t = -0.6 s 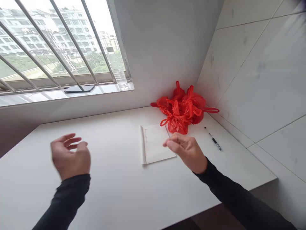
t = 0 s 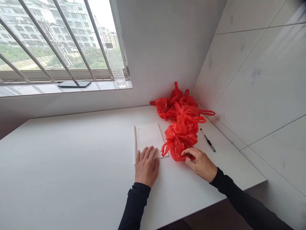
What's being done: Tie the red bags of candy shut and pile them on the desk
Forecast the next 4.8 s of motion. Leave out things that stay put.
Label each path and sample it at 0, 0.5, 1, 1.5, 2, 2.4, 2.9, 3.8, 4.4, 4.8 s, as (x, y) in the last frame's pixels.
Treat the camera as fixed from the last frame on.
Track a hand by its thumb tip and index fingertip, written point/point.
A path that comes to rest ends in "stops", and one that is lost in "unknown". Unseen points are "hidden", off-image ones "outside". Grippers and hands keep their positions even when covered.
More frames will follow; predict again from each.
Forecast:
red plastic candy bag: (178, 144) (183, 163) (179, 175) (167, 195) (157, 192) (151, 203) (153, 203) (149, 205) (151, 212) (151, 210)
left hand: (156, 158)/(159, 150) (172, 167)/(177, 165) (166, 181)/(171, 179) (151, 197)/(156, 188) (132, 199)/(131, 197) (127, 204)/(119, 210) (140, 201)/(136, 199) (125, 195)/(127, 199) (124, 199)/(125, 205) (127, 201)/(122, 190)
right hand: (187, 156)/(182, 154) (186, 150)/(184, 137) (191, 169)/(184, 169) (182, 177)/(177, 174) (182, 197)/(173, 187) (166, 203)/(168, 209) (170, 186)/(163, 171) (160, 207)/(151, 202) (163, 216)/(153, 207) (160, 212)/(150, 202)

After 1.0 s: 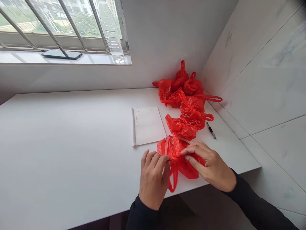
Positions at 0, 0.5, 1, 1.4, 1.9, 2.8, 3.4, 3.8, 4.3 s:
red plastic candy bag: (178, 158) (165, 176) (156, 174) (147, 185) (150, 183) (146, 185) (148, 190) (147, 189) (148, 185)
left hand: (164, 163)/(169, 161) (148, 178)/(153, 170) (127, 180)/(127, 177) (122, 184)/(114, 189) (136, 181)/(132, 179) (120, 175)/(122, 179) (119, 179)/(120, 184) (122, 181)/(117, 170) (124, 181)/(121, 169)
right hand: (191, 153)/(184, 152) (181, 160)/(176, 156) (183, 180)/(175, 171) (164, 184)/(165, 189) (169, 168)/(161, 153) (156, 185)/(147, 180) (159, 192)/(149, 184) (155, 189)/(147, 180) (156, 180)/(148, 169)

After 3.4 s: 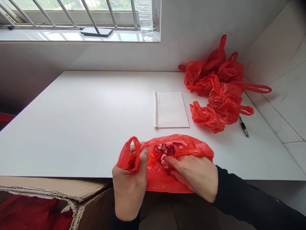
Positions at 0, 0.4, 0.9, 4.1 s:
red plastic candy bag: (171, 163) (170, 162) (172, 159) (203, 189)
left hand: (148, 147)/(147, 151) (149, 149)/(144, 140) (151, 149)/(148, 139) (183, 148)/(199, 151)
right hand: (177, 168)/(167, 160) (174, 165)/(165, 156) (175, 158)/(167, 147) (217, 165)/(217, 172)

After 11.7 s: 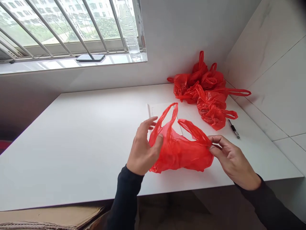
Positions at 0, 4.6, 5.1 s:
red plastic candy bag: (181, 152) (188, 200) (204, 201)
right hand: (208, 144)/(205, 142) (198, 195)/(202, 211) (243, 131)/(226, 144)

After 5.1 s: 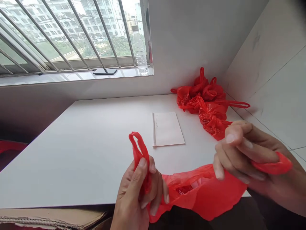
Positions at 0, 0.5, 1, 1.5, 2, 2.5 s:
red plastic candy bag: (201, 192) (180, 188) (171, 184) (179, 176) (176, 172) (166, 164)
right hand: (231, 139)/(218, 149) (188, 175)/(177, 157) (186, 172)/(185, 171) (173, 147)/(166, 150) (182, 142)/(180, 148) (196, 146)/(196, 151)

